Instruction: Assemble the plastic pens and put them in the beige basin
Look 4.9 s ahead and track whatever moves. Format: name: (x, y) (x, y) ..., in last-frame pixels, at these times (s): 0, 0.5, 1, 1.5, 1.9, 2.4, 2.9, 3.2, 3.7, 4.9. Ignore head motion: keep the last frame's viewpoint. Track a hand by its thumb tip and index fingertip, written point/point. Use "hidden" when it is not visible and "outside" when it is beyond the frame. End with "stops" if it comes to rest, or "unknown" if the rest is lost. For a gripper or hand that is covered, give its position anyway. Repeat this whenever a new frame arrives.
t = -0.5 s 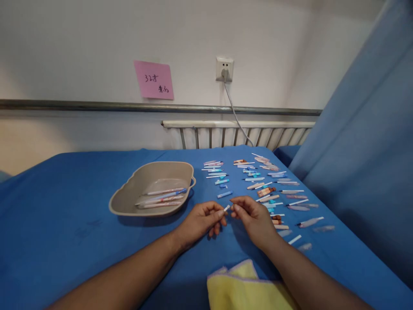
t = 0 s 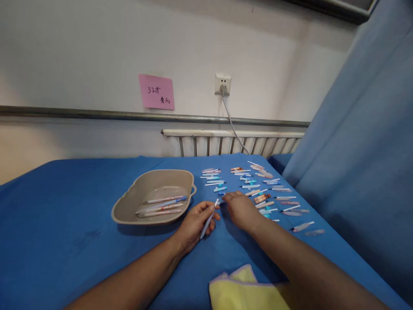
pale lavender pen body with refill: (208, 222) (209, 222) (209, 222) (216, 227) (214, 226) (221, 224) (224, 224) (222, 225) (224, 228) (211, 208)
blue upper pen barrel: (221, 201) (225, 207) (230, 199) (245, 202) (269, 192) (241, 207) (235, 213) (234, 214) (234, 217) (227, 216)
left hand: (217, 205)/(219, 208) (217, 206)/(220, 210) (218, 207)/(221, 211) (228, 215)/(227, 220) (225, 211)/(225, 216) (231, 218)/(228, 224) (232, 220)/(230, 225) (232, 224)/(232, 217) (234, 233)/(231, 215) (223, 211)/(219, 211)
right hand: (230, 206)/(223, 203) (233, 202)/(229, 201) (232, 202)/(230, 202) (248, 197)/(249, 199) (274, 182)/(275, 192) (245, 197)/(242, 205) (239, 202)/(235, 209) (235, 208)/(233, 213) (232, 213)/(232, 217) (230, 219)/(231, 225)

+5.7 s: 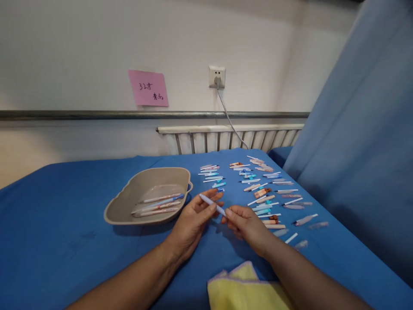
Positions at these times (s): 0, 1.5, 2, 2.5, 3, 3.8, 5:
pale lavender pen body with refill: (208, 201) (208, 207) (211, 210) (214, 219) (220, 221) (218, 231) (218, 232)
blue upper pen barrel: (222, 212) (225, 213) (226, 215) (234, 212) (231, 209) (231, 208) (231, 205)
left hand: (218, 205)/(217, 193) (220, 208)/(214, 196) (221, 216)/(217, 199) (225, 221)/(221, 206) (228, 217)/(230, 212) (231, 221)/(227, 212) (228, 217)/(226, 209)
right hand: (225, 209)/(224, 224) (228, 210)/(231, 224) (229, 211)/(232, 223) (231, 207)/(237, 213) (236, 201)/(234, 204) (231, 205)/(227, 204) (241, 195)/(233, 199)

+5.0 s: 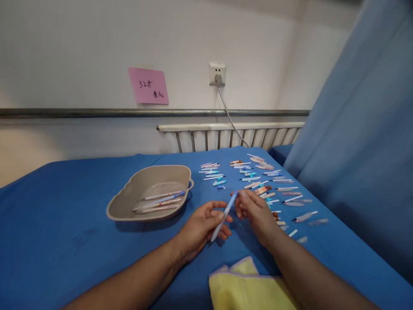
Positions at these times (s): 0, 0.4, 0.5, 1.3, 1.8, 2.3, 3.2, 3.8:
pale lavender pen body with refill: (218, 228) (209, 217) (208, 220) (219, 215) (219, 218) (215, 232) stops
blue upper pen barrel: (231, 202) (218, 193) (219, 196) (230, 206) stops
left hand: (228, 213)/(226, 206) (216, 201)/(219, 202) (218, 201)/(222, 206) (228, 216)/(227, 213) (229, 216)/(227, 215) (230, 219)/(229, 223) (229, 217)/(228, 222) (227, 214)/(228, 221)
right hand: (241, 192)/(234, 196) (243, 212)/(235, 213) (243, 214)/(238, 218) (242, 195)/(245, 190) (240, 198)/(238, 189) (240, 199)/(237, 196) (249, 187)/(236, 188) (252, 185)/(238, 191)

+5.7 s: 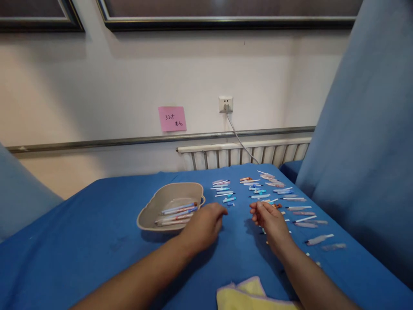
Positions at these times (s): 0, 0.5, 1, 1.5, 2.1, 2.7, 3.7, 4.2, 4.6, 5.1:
turquoise upper pen barrel: (230, 199) (230, 199) (230, 199) (230, 199) (230, 199) (227, 205) (232, 211) stops
left hand: (219, 216)/(227, 212) (230, 183)/(227, 178) (229, 183)/(226, 179) (231, 183)/(228, 178) (217, 215)/(221, 213) (219, 214)/(222, 213) stops
right hand: (257, 200)/(252, 206) (259, 196)/(253, 202) (259, 194)/(253, 201) (257, 198)/(251, 204) (246, 209)/(243, 211) (231, 210)/(228, 204) (238, 214)/(235, 208) (238, 212)/(235, 207) (232, 198)/(229, 196) (231, 197)/(230, 194)

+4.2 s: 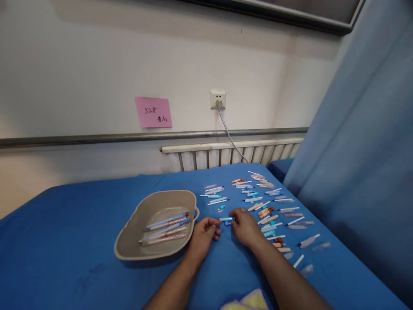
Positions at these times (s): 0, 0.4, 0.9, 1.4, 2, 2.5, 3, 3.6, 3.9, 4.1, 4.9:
white pen refill: (217, 201) (217, 201) (216, 204) (224, 200) (215, 217) stops
right hand: (234, 221)/(231, 215) (228, 206)/(223, 203) (226, 204)/(224, 201) (230, 211)/(228, 210) (230, 224)/(229, 227) (236, 218)/(235, 219) (240, 215)/(238, 215) (232, 229)/(228, 229) (230, 233)/(227, 231) (230, 233)/(228, 234) (231, 224)/(228, 221)

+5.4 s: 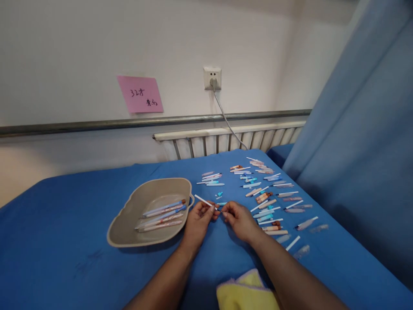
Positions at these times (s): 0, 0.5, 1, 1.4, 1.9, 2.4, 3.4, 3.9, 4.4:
white pen refill: (206, 202) (206, 203) (213, 206) (217, 212) (217, 212) (219, 213) (221, 215) (227, 209) (227, 212)
left hand: (216, 207)/(214, 205) (216, 206)/(214, 204) (223, 215)/(220, 216) (220, 211)/(219, 214) (221, 211)/(217, 216) (223, 213)/(220, 219) (226, 215)/(222, 221) (201, 203)/(210, 207) (178, 217)/(190, 224)
right hand: (225, 214)/(222, 214) (225, 213)/(223, 214) (220, 220)/(222, 223) (222, 227)/(226, 228) (221, 226)/(223, 227) (223, 228)/(222, 231) (223, 233)/(222, 233) (225, 223)/(227, 224) (226, 226)/(229, 228)

